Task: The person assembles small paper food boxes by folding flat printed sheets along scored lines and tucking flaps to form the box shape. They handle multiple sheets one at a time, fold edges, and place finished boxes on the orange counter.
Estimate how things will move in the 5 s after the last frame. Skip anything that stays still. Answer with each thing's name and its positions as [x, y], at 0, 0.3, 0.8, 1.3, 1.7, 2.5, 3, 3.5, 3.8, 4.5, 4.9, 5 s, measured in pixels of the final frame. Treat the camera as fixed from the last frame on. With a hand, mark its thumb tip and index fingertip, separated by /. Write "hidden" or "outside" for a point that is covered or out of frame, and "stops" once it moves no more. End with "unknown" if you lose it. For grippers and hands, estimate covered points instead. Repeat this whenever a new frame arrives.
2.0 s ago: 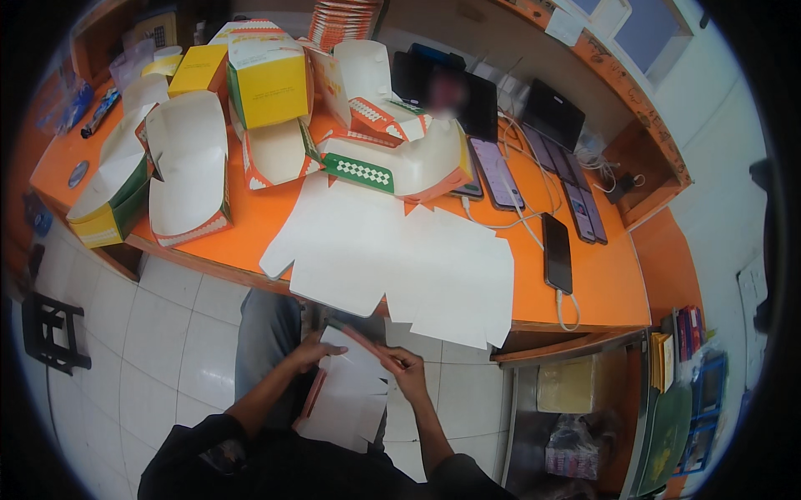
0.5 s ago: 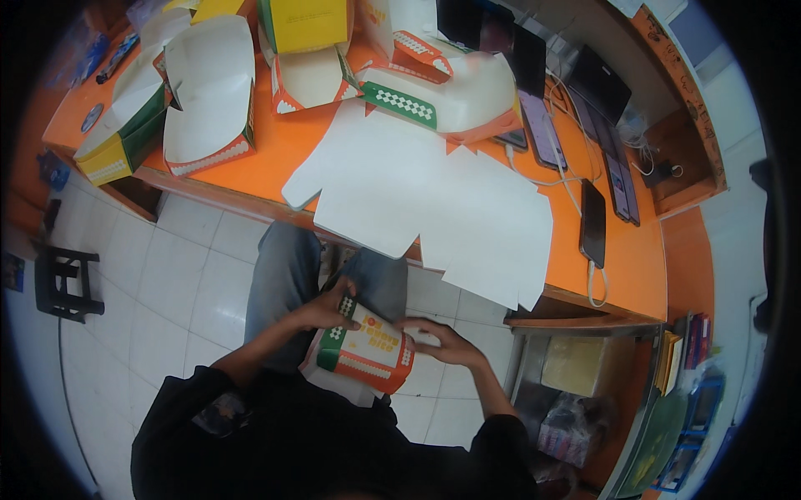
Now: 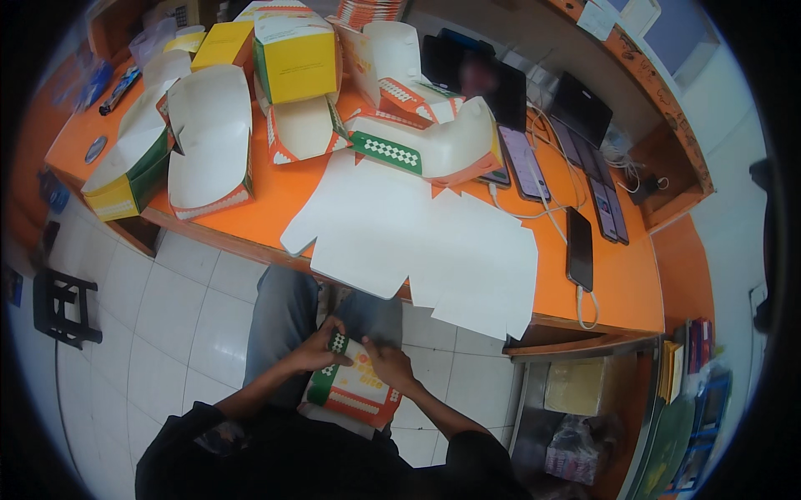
printed paper food box sheet: [353, 387] [359, 385] [371, 363] [357, 375] [348, 384] [383, 392] [365, 391] [387, 354] [383, 343] [379, 337] stops
thin stack of flat box sheets: [353, 390] [357, 389] [372, 363] [358, 377] [350, 385] [386, 392] [369, 391] [392, 354] [386, 343] [383, 338] stops
left hand: [352, 362]/[342, 333] [344, 339]/[344, 327] [348, 350]/[346, 332] [354, 355]/[357, 339] [344, 375]/[356, 361] [387, 354]/[391, 344] [377, 359]/[384, 342] [367, 339]/[363, 314] [360, 333]/[352, 309] [362, 331]/[362, 310] [363, 332]/[360, 311] [362, 332]/[356, 304]
right hand: [363, 340]/[369, 357] [379, 340]/[376, 348] [400, 364]/[404, 350] [390, 372]/[390, 356] [398, 390]/[387, 369] [404, 360]/[394, 352] [396, 371]/[391, 357] [428, 371]/[414, 349] [409, 367]/[447, 343] [371, 395]/[373, 368] [378, 387]/[377, 372] [381, 376]/[382, 367]

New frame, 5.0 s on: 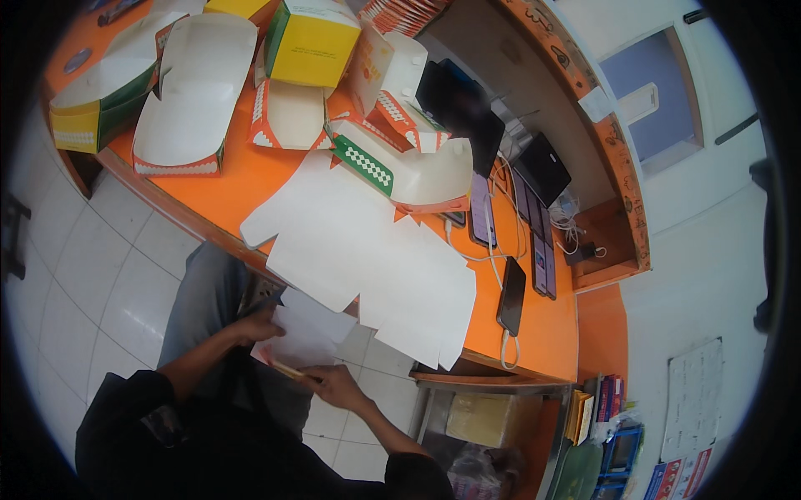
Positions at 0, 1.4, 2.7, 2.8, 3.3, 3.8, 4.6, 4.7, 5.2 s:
printed paper food box sheet: [304, 336] [257, 361] [262, 358] [272, 359] [277, 359] [276, 352] [272, 342] [273, 343] [269, 354]
thin stack of flat box sheets: [304, 336] [269, 381] [255, 371] [265, 370] [282, 369] [342, 377] stops
left hand: [284, 333]/[281, 303] [201, 332]/[183, 302] [206, 319]/[203, 299] [209, 320]/[208, 300] [234, 303]/[239, 280] [258, 304]/[259, 298] [260, 277]/[262, 272] [264, 275]/[266, 267] [266, 304]/[276, 291]
right hand: [300, 381]/[301, 372] [185, 367]/[190, 349] [219, 337]/[219, 345] [225, 334]/[226, 337] [237, 317]/[234, 311] [254, 318]/[261, 306] [279, 308]/[284, 304] [283, 302]/[294, 289] [277, 316]/[275, 310]

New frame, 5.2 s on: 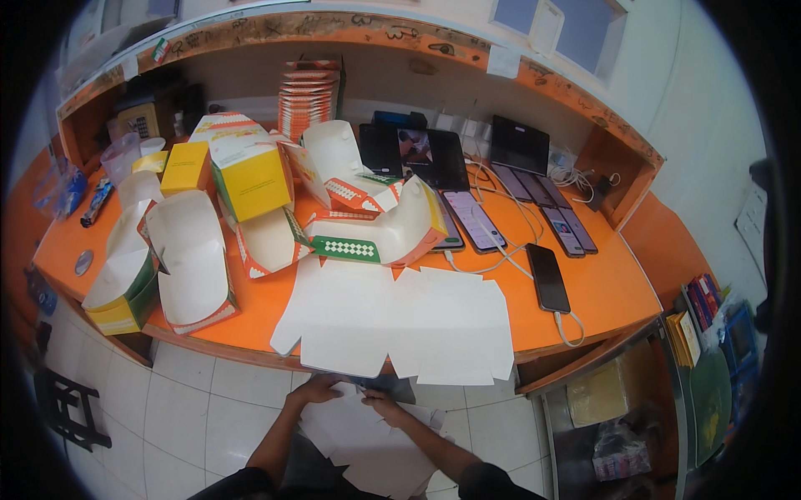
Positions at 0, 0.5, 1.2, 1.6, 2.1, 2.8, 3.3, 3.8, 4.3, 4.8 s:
left hand: [343, 394]/[348, 380] [372, 379]/[359, 375] [358, 394]/[359, 397] [370, 402]/[366, 403] [372, 404]/[369, 400] [373, 406]/[368, 404] [372, 407]/[369, 404] [369, 405]/[366, 403] [368, 403]/[367, 400] [377, 397]/[376, 394]
right hand: [359, 400]/[356, 396] [377, 392]/[377, 386] [376, 394]/[373, 394] [376, 397]/[373, 396] [377, 397]/[374, 395] [376, 399]/[373, 397] [376, 398]/[373, 399] [377, 401]/[372, 403] [379, 399]/[374, 399] [379, 396]/[376, 392]

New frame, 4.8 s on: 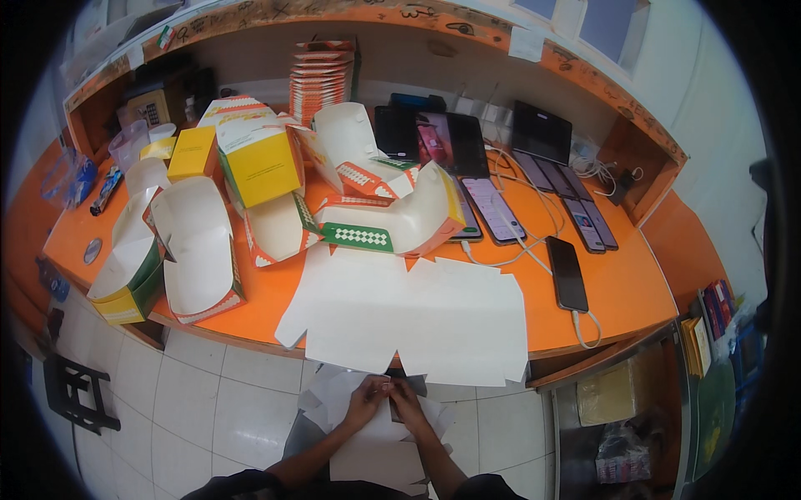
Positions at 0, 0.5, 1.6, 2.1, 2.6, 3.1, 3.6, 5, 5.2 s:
printed paper food box sheet: [373, 432] [373, 430] [357, 433] [360, 439] [357, 428] [365, 420] [365, 423] [376, 429] [377, 429]
left hand: [386, 388]/[385, 384] [382, 390]/[381, 378] [391, 408]/[382, 392] [393, 418]/[390, 402] [377, 409]/[372, 400] [385, 401]/[378, 389] [381, 401]/[383, 391] [379, 387]/[380, 383] [379, 390]/[381, 383]

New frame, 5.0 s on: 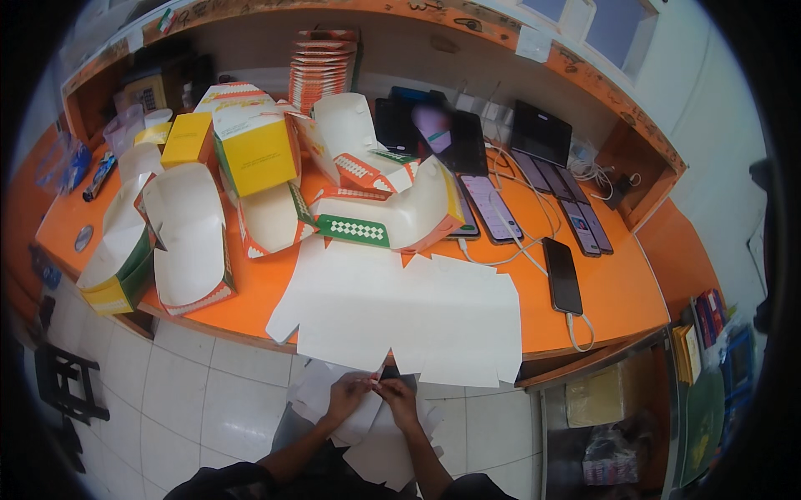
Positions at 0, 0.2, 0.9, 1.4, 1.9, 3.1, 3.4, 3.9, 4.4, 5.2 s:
left hand: [369, 383]/[370, 378] [369, 385]/[371, 379] [378, 431]/[379, 397] [361, 408]/[364, 401] [369, 390]/[369, 383] [367, 388]/[365, 384] [362, 383]/[361, 382] [363, 386]/[363, 384] stops

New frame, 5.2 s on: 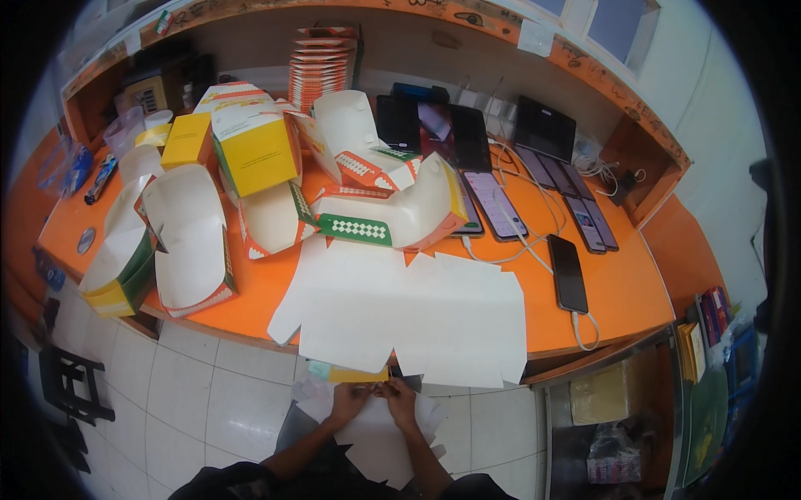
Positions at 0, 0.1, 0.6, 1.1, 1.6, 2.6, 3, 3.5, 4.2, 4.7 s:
left hand: [371, 388]/[370, 381] [372, 387]/[370, 380] [370, 386]/[366, 379] [366, 387]/[363, 379] [368, 381]/[359, 375] [371, 390]/[370, 382] [375, 392]/[374, 382] [361, 376]/[338, 366] [351, 371]/[351, 372] [348, 371]/[355, 379]
right hand: [381, 384]/[380, 378] [382, 385]/[379, 379] [381, 384]/[379, 378] [379, 387]/[379, 383] [378, 384]/[377, 384] [373, 387]/[377, 380] [376, 385]/[377, 382] [384, 380]/[386, 381] [383, 380]/[402, 367] [359, 397]/[360, 380]

